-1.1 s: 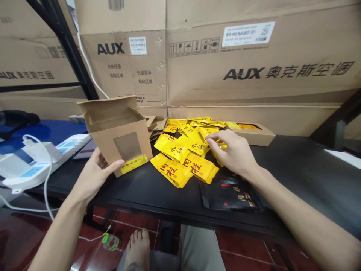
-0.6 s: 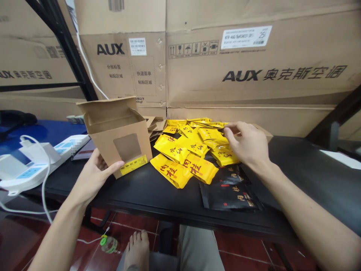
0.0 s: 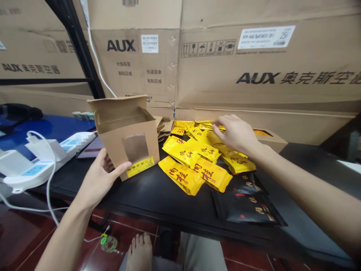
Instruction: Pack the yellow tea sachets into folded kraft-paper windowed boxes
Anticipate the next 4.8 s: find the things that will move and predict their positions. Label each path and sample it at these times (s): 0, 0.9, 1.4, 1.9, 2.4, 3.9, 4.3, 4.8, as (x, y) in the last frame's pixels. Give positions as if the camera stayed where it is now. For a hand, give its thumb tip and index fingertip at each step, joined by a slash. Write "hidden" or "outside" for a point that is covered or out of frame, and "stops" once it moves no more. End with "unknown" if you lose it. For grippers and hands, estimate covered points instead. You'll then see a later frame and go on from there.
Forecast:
open kraft-paper windowed box: (129, 139) (135, 140) (135, 141) (135, 140) (134, 140) (137, 142) (137, 140) (134, 138)
yellow tea sachet: (217, 137) (176, 81) (108, 116) (131, 153) (136, 157) hidden (142, 157) (142, 157)
right hand: (214, 126)/(213, 126) (197, 71)/(195, 72) (126, 107)/(125, 108) (119, 134)/(124, 133) (114, 144)/(125, 132) unknown

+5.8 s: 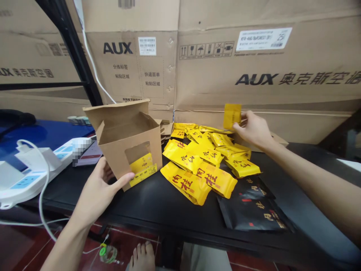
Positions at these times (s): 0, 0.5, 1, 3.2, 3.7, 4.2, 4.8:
open kraft-paper windowed box: (128, 145) (128, 145) (131, 145) (138, 146) (137, 146) (137, 146) (134, 145)
yellow tea sachet: (232, 117) (236, 137) (225, 139) (139, 154) (141, 157) (143, 159) (142, 162)
right hand: (233, 125)/(237, 118) (245, 133)/(254, 124) (239, 140)/(238, 138) (135, 131)/(127, 127) unknown

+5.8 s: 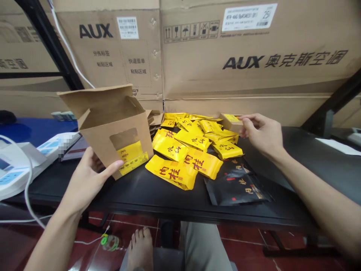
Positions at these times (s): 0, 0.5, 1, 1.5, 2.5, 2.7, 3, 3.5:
open kraft-paper windowed box: (115, 133) (116, 134) (117, 134) (116, 134) (126, 138) stops
yellow tea sachet: (222, 136) (222, 136) (222, 136) (222, 126) (108, 86) (115, 110) (132, 141) (133, 151)
right hand: (242, 120)/(237, 120) (241, 127)/(235, 127) (239, 136)/(233, 134) (237, 124)/(245, 120) (98, 56)/(102, 54) (108, 99)/(105, 96) (108, 122)/(112, 121) (114, 135)/(119, 138)

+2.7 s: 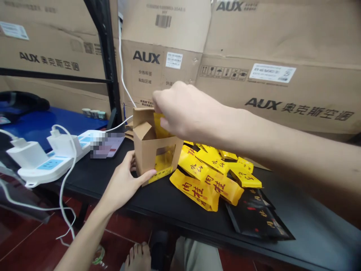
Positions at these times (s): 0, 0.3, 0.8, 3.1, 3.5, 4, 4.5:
yellow tea sachet: (162, 126) (165, 153) (163, 162) (159, 159) stops
yellow tea sachet: (244, 165) (244, 165) (244, 165) (252, 164) (254, 159) (251, 148) (248, 149)
right hand: (164, 118)/(159, 114) (151, 134)/(155, 133) (153, 146)/(155, 148) (248, 159)/(251, 154) (251, 160)/(255, 143) (255, 153)/(252, 144) (253, 151)/(255, 146)

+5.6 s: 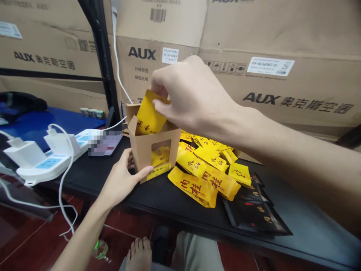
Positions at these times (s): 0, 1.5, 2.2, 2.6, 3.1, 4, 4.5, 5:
open kraft-paper windowed box: (155, 145) (156, 144) (154, 143) (153, 143) (147, 141) stops
yellow tea sachet: (151, 114) (161, 155) stops
yellow tea sachet: (230, 156) (230, 156) (230, 156) (230, 156) (227, 154) (240, 143) (239, 146) (237, 145)
right hand: (163, 99)/(155, 102) (145, 123)/(152, 120) (197, 105)/(190, 116) (234, 151)/(229, 147) (232, 160)/(224, 150) (246, 141)/(239, 147) (238, 148)/(239, 149) (237, 150)/(237, 145)

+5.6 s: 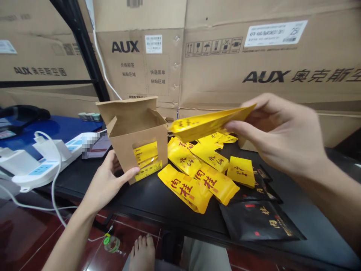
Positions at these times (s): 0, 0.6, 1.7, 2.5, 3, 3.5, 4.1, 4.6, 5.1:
yellow tea sachet: (210, 123) (133, 118) hidden (145, 148) stops
yellow tea sachet: hidden hidden hidden (215, 137) (215, 137) (215, 137) (213, 138) (214, 133) (235, 136)
right hand: (223, 124)/(234, 121) (123, 119)/(135, 115) unknown

